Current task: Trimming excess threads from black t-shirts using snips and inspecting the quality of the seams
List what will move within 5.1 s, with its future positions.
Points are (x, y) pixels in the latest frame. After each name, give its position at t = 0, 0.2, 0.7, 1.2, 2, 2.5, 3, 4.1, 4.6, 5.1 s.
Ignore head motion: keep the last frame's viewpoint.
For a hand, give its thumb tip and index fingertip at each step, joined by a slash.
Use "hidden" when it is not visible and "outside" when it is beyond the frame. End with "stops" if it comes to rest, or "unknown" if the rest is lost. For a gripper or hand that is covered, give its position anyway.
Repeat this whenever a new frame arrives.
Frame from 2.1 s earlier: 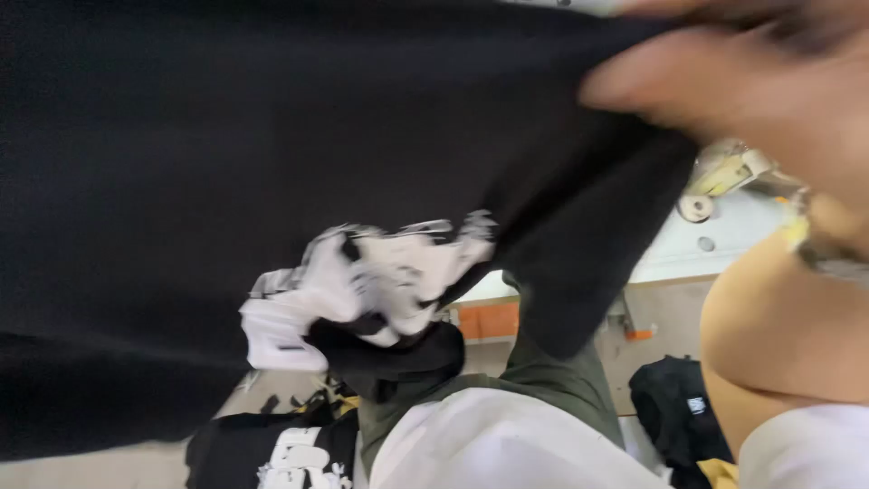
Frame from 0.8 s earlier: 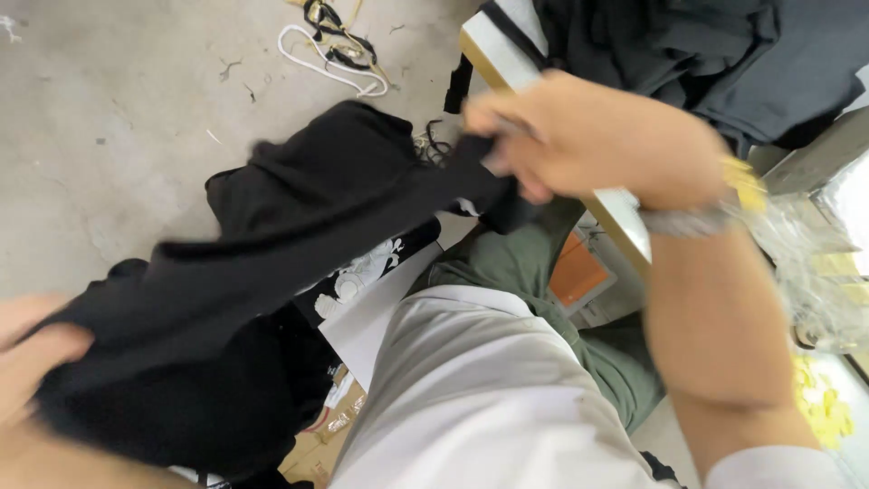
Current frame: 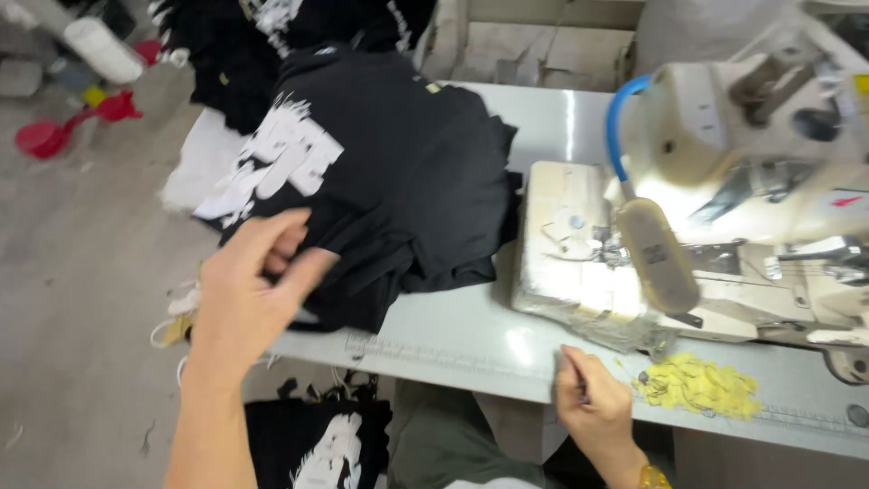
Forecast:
black t-shirt with white print: (367, 183) (367, 183) (367, 183) (374, 211) (284, 299) (532, 382) (542, 356) (554, 361) (545, 366) (546, 372)
blue-handled thread snips: (581, 390) (579, 380) (567, 381) (581, 380) (442, 456) (774, 339) (784, 344) (777, 328) (660, 383) (674, 367)
small yellow sticker: hidden (455, 96) (455, 96) (455, 96) (553, 231) (629, 336) hidden hidden (702, 315) (689, 313)
small yellow sticker: (433, 88) (433, 88) (433, 88) (433, 88) (530, 228) (604, 336) hidden (679, 313) (686, 322) (667, 319)
left hand: (328, 268)/(310, 221) (391, 228)/(388, 208) (384, 162)/(392, 154) (405, 92)/(375, 82) (137, 319)/(189, 241) (531, 309)/(538, 312) (553, 296)/(551, 282) (594, 279)/(582, 271) (620, 314)/(603, 320) (599, 323)/(591, 331)
right hand: (563, 360)/(561, 348) (570, 360)/(564, 348) (572, 360)/(562, 344) (585, 362)/(571, 345) (438, 480)/(409, 448) (731, 336)/(733, 353) (737, 338)/(731, 322) (714, 297)/(711, 300) (643, 328)/(650, 328) (658, 320)/(654, 332)

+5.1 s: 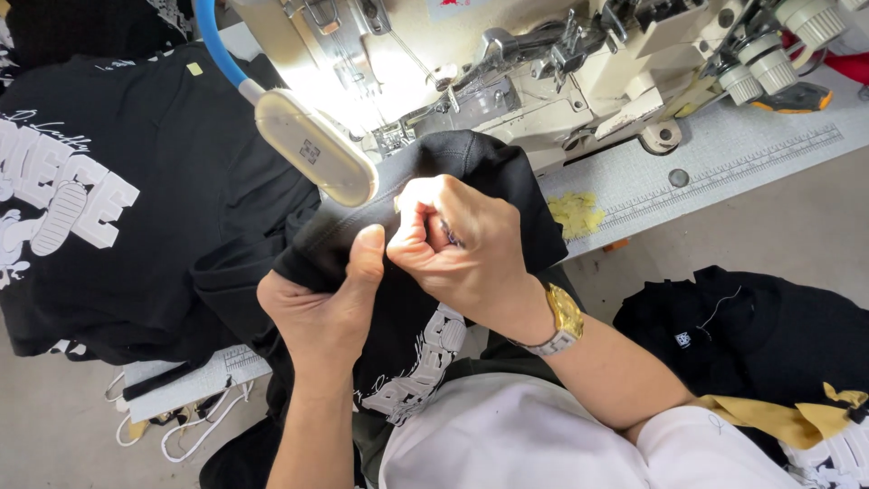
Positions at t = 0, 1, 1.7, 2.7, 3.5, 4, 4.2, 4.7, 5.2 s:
black t-shirt with white print: (387, 292) (391, 280) (405, 293) (400, 272) (401, 294) (399, 276) (402, 273) (395, 276) (391, 271)
blue-handled thread snips: (449, 234) (494, 179) (444, 239) (619, 208) (439, 268) (587, 190) (592, 215) (506, 172) (509, 158)
left hand: (376, 228)/(369, 240) (364, 226)/(354, 230) (394, 239)/(377, 241) (361, 205)/(338, 163) (401, 232)/(395, 264) (359, 220)/(339, 187) (378, 208)/(350, 175) (370, 207)/(352, 195) (361, 197)/(293, 152)
right hand: (416, 197)/(415, 212) (434, 196)/(445, 195) (428, 201)/(419, 212) (595, 205)/(584, 190) (438, 228)/(429, 220) (580, 181)/(591, 182) (614, 223)/(593, 192) (453, 194)/(453, 180) (458, 140)/(454, 136)

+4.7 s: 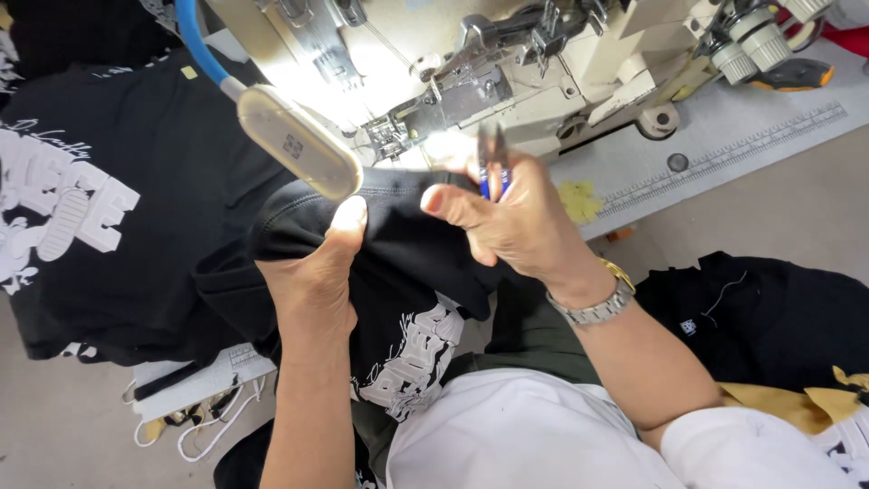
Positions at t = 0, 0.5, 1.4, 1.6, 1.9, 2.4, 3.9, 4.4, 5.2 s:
black t-shirt with white print: (387, 272) (382, 267) (375, 307) (376, 307) (375, 305) (378, 301) (392, 296) (393, 291) (393, 280)
blue-handled thread snips: (493, 166) (494, 151) (401, 224) (400, 224) (402, 222) (404, 218) (421, 230) (413, 216) (463, 197)
left hand: (360, 205)/(342, 194) (350, 195)/(281, 154) (341, 214)/(313, 203) (341, 214)/(316, 208) (343, 213)/(319, 200) (348, 212)/(311, 182) (361, 216)/(342, 174) (364, 212)/(337, 179) (356, 211)/(325, 176)
right hand: (440, 189)/(441, 175) (442, 135)/(439, 132) (367, 234)/(365, 214) (367, 230)/(362, 214) (370, 230)/(368, 218) (373, 228)/(383, 234) (383, 227)/(403, 235) (397, 223)/(424, 232) (423, 193)/(435, 185)

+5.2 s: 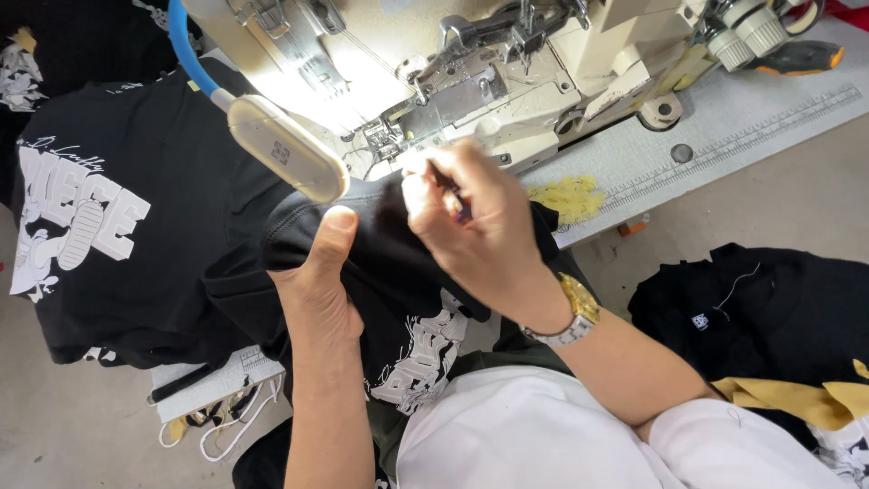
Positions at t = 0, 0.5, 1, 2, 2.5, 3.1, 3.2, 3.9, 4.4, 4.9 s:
blue-handled thread snips: (449, 194) (496, 139) (405, 227) (395, 208) (397, 208) (395, 218) (394, 218) (391, 216) (393, 216) (452, 194)
left hand: (347, 212)/(317, 178) (292, 184)/(269, 159) (313, 186)/(280, 156) (319, 191)/(307, 169) (325, 193)/(305, 162) (333, 189)/(318, 162) (333, 191)/(319, 179) (336, 192)/(325, 174) (336, 197)/(324, 181) (341, 193)/(296, 160)
right hand: (410, 191)/(422, 183) (432, 138)/(438, 153) (374, 230)/(369, 223) (364, 210)/(365, 216) (365, 209)/(368, 215) (366, 226)/(374, 218) (368, 228)/(379, 224) (366, 224)/(383, 225) (365, 221)/(393, 233) (419, 185)/(426, 178)

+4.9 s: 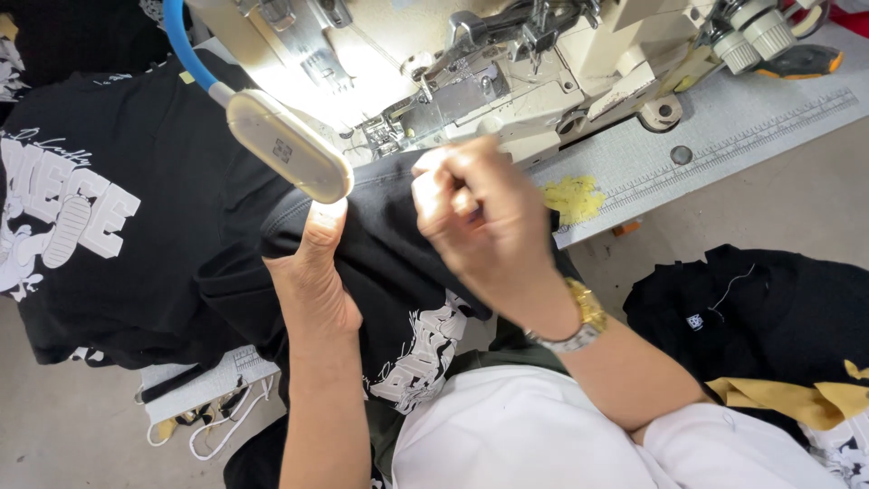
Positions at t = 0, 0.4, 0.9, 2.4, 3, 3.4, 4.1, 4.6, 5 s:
black t-shirt with white print: (387, 272) (388, 263) (398, 255) (386, 278) (391, 283) (404, 269) (420, 262) (404, 262) (394, 272)
blue-handled thread snips: (462, 197) (484, 152) (486, 120) (453, 159) (425, 181) (522, 163) (552, 125) (530, 131) (485, 151)
left hand: (346, 193)/(299, 158) (348, 181)/(322, 160) (282, 163)/(251, 135) (316, 171)/(287, 150) (338, 174)/(322, 164) (311, 176)/(317, 166) (312, 187)/(326, 162) (320, 181)/(318, 165) (337, 185)/(263, 159)
right hand: (428, 187)/(435, 180) (421, 170)/(440, 186) (433, 151)/(433, 154) (398, 174)/(416, 186) (368, 205)/(391, 186) (468, 183)/(472, 187) (497, 141)/(497, 153) (475, 149)/(470, 158) (428, 169)/(438, 185)

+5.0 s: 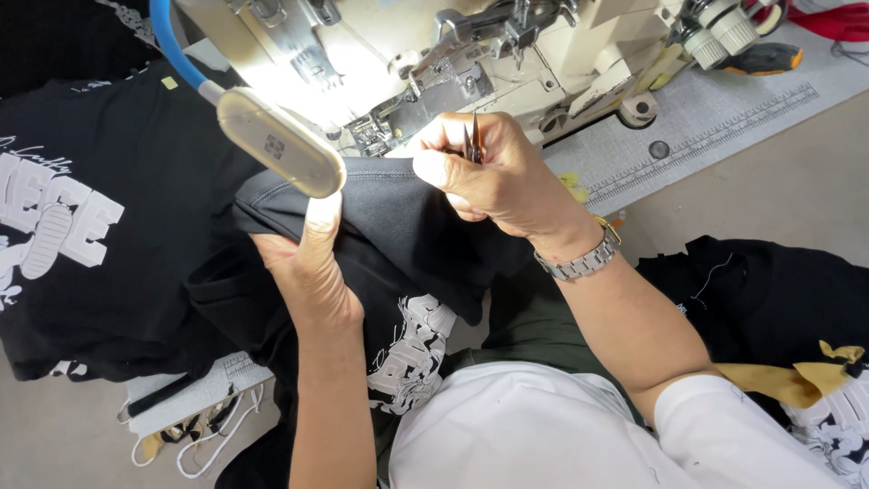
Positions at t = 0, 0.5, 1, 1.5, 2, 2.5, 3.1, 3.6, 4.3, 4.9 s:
black t-shirt with white print: (387, 265) (388, 265) (387, 271) (457, 277) (415, 286) (422, 289) (439, 270) (412, 267) (415, 255) (405, 253)
blue-handled thread snips: (472, 143) (468, 158) (451, 170) (676, 71) (530, 176) (501, 165) (474, 155) (494, 140) (537, 126) (575, 118)
left hand: (328, 181)/(253, 157) (343, 175)/(267, 154) (334, 172)/(273, 145) (391, 352)/(377, 336) (358, 276)/(338, 280) (358, 210)/(337, 224) (371, 245)/(381, 243) (280, 226)/(296, 213) (309, 184)/(292, 220) (307, 176)/(322, 154)
right hand: (417, 161)/(428, 177) (411, 178)/(424, 187) (386, 191)/(461, 191) (591, 75)/(584, 76) (463, 209)/(453, 214) (393, 219)/(406, 217) (423, 162)/(411, 161) (437, 141)/(452, 162) (487, 111)/(485, 122) (511, 95)/(531, 121)

